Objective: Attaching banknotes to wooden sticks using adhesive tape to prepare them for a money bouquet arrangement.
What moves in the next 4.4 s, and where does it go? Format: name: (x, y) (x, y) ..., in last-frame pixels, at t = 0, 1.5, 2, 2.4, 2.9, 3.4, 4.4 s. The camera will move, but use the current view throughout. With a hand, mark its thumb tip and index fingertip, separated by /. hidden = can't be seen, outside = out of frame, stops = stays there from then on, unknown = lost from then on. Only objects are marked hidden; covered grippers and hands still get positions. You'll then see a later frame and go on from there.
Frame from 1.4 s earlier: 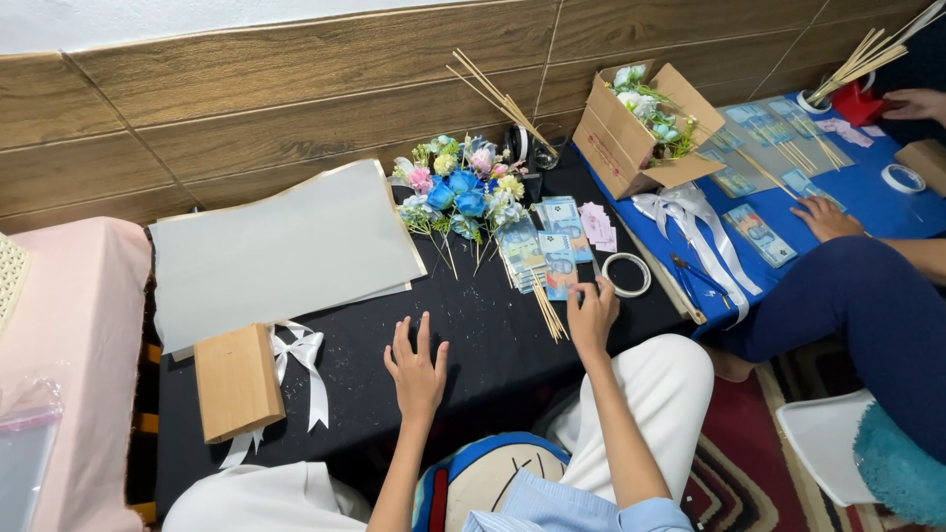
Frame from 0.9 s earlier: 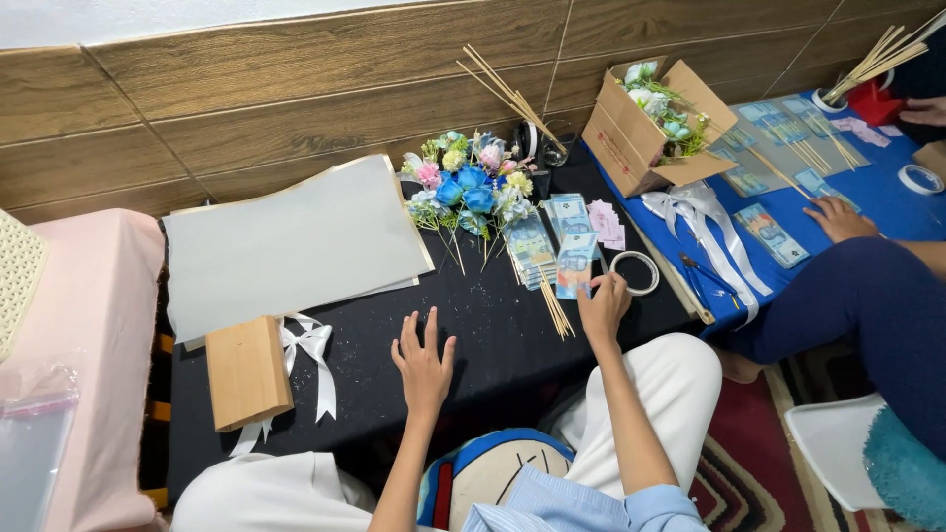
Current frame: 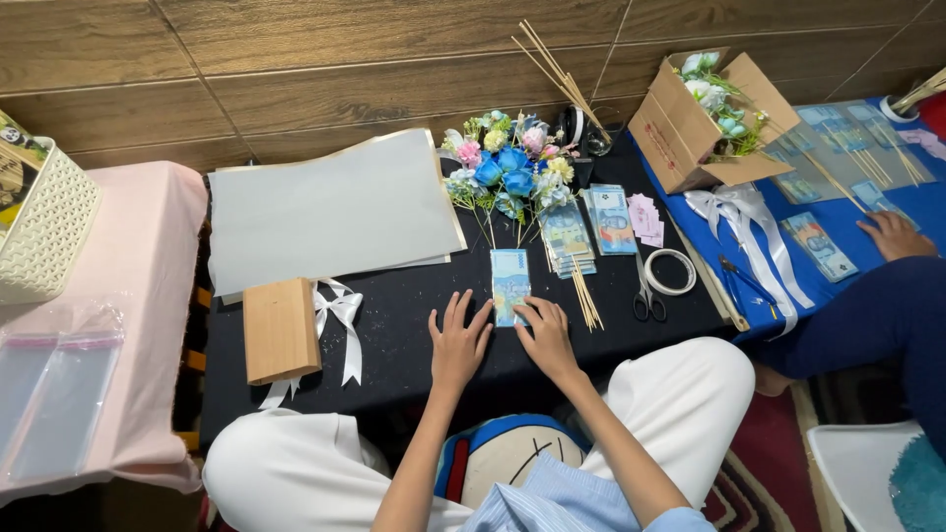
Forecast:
blue banknote in clear sleeve: (510, 287) (490, 289) (486, 299) (467, 302) (441, 307) stops
thin wooden stick: hidden (565, 68) (514, 270) (547, 315) (522, 310) stops
left hand: (491, 325)/(493, 300) (485, 325)/(478, 292) (493, 325)/(481, 311) (473, 323)/(467, 315) (450, 336)/(445, 317) (454, 334)/(446, 316) (473, 337)/(462, 315)
right hand: (516, 324)/(513, 308) (558, 62)/(557, 59) (491, 272)/(488, 270) (510, 311)/(507, 310) (496, 310)/(495, 308) stops

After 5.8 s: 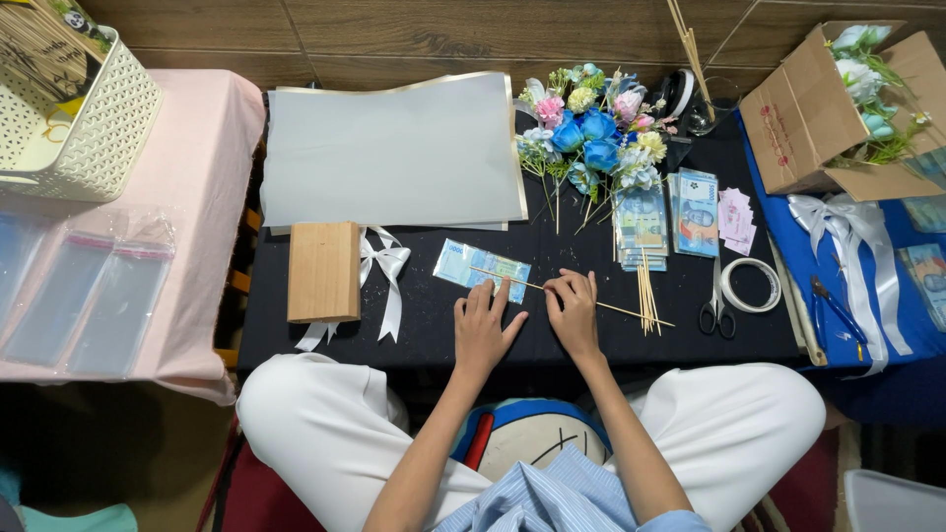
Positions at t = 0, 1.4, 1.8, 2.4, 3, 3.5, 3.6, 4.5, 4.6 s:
right hand: (547, 291)/(545, 291) (546, 291)/(546, 294) (547, 290)/(546, 292) (624, 243)/(615, 237) (553, 293)/(549, 291) (554, 294)/(548, 292) (554, 294)/(548, 292) (679, 184)/(672, 176) (712, 138)/(704, 130)

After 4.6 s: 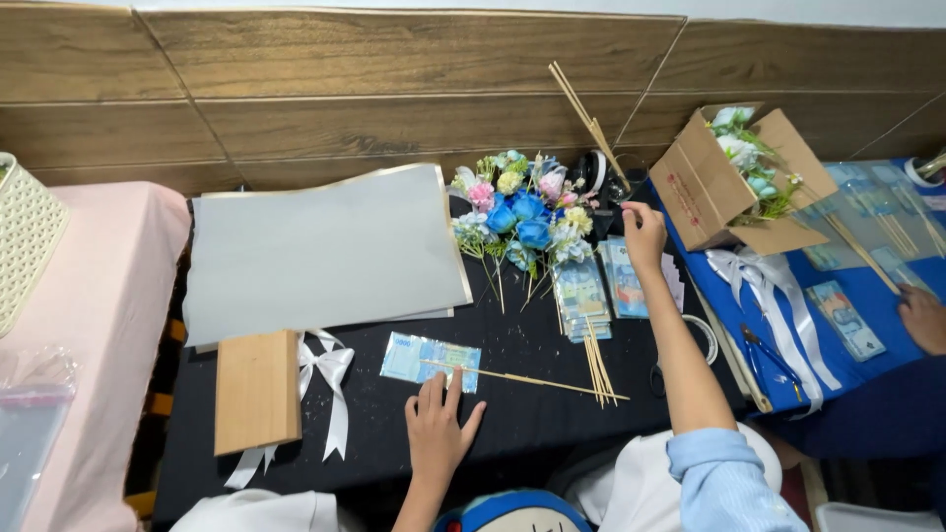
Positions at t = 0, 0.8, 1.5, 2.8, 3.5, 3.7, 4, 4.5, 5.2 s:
right hand: (629, 211)/(621, 205) (605, 200)/(603, 203) (604, 219)/(601, 218) (453, 333)/(402, 325) (435, 348)/(376, 330) (437, 347)/(374, 333) (435, 348)/(373, 335) (434, 349)/(373, 338) (436, 354)/(391, 315)

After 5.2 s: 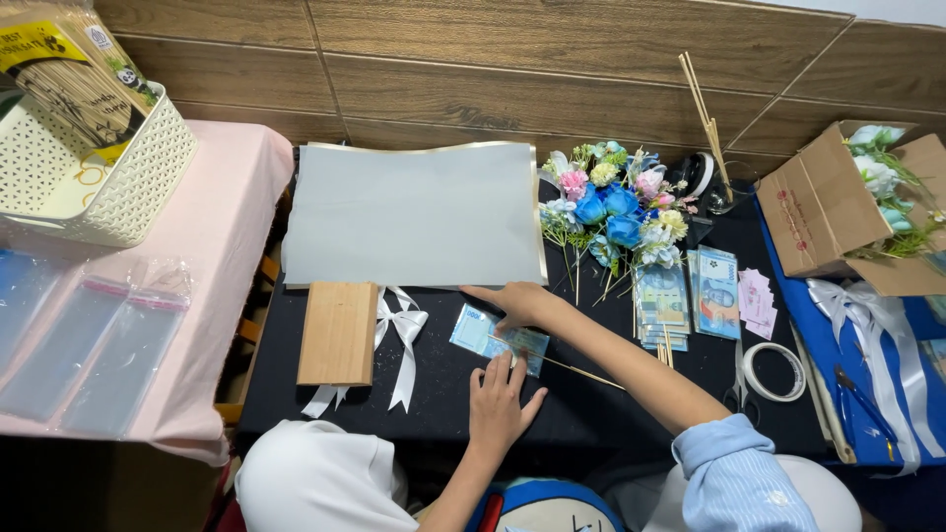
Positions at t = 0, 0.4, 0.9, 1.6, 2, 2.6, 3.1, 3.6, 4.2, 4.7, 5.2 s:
right hand: (498, 334)/(461, 288) (500, 335)/(461, 289) (584, 324)/(568, 301) (709, 209)/(702, 219) (701, 205)/(706, 214) (701, 219)/(698, 224) (691, 226)/(690, 228) (697, 227)/(688, 236) (695, 235)/(694, 236) (703, 283)/(701, 281) (560, 349)/(527, 308)

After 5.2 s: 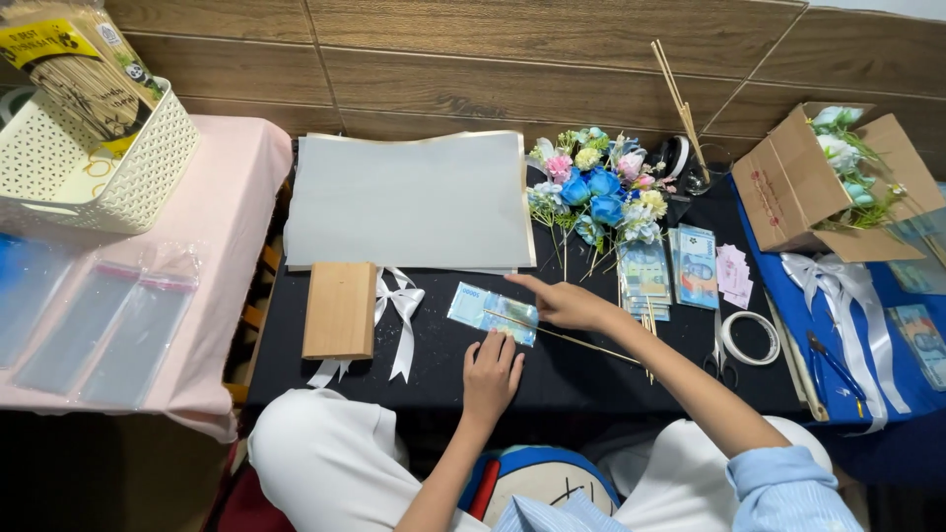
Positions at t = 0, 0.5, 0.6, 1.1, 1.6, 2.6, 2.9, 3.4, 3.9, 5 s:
blue banknote in clear sleeve: (494, 313) (491, 314) (491, 314) (491, 314) (491, 314) (495, 316) (495, 317) (497, 317) (532, 274) (691, 269)
thin wooden stick: (573, 340) (573, 340) (573, 340) (573, 340) (573, 340) (575, 344) (580, 345) (585, 342) (621, 333) (691, 357)
right hand: (544, 319)/(512, 282) (524, 311)/(472, 291) (520, 310)/(469, 294) (519, 315)/(464, 300) (520, 318)/(469, 292) (522, 319)/(495, 267) (521, 319)/(498, 267) (585, 356)/(581, 341) (621, 334)/(618, 329) (689, 358)/(688, 343)

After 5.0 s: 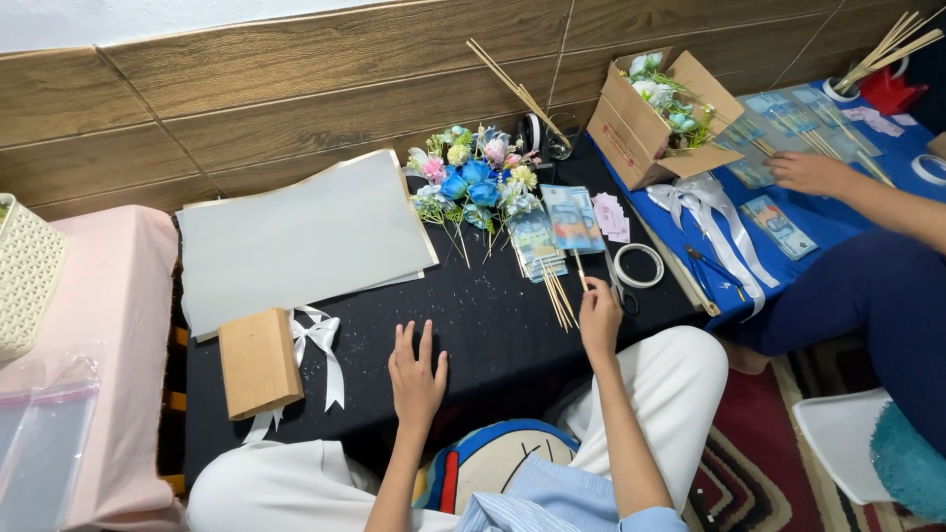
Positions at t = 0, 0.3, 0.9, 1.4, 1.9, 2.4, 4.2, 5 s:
blue banknote in clear sleeve: (563, 217) (554, 225) (530, 226) stops
thin wooden stick: (587, 291) (585, 296) (557, 300) (565, 304) stops
blue banknote in clear sleeve: (587, 219) (587, 219) (587, 219) (578, 220) (575, 217) (443, 290) (451, 323) (415, 324)
thin wooden stick: hidden hidden hidden hidden hidden hidden (535, 84) (481, 318)
right hand: (589, 294)/(584, 281) (586, 298)/(582, 284) (561, 290)/(556, 280) (591, 252)/(580, 240) (603, 214)/(598, 210) (477, 301)/(468, 295) (532, 80)/(529, 79) (475, 321)/(465, 316)

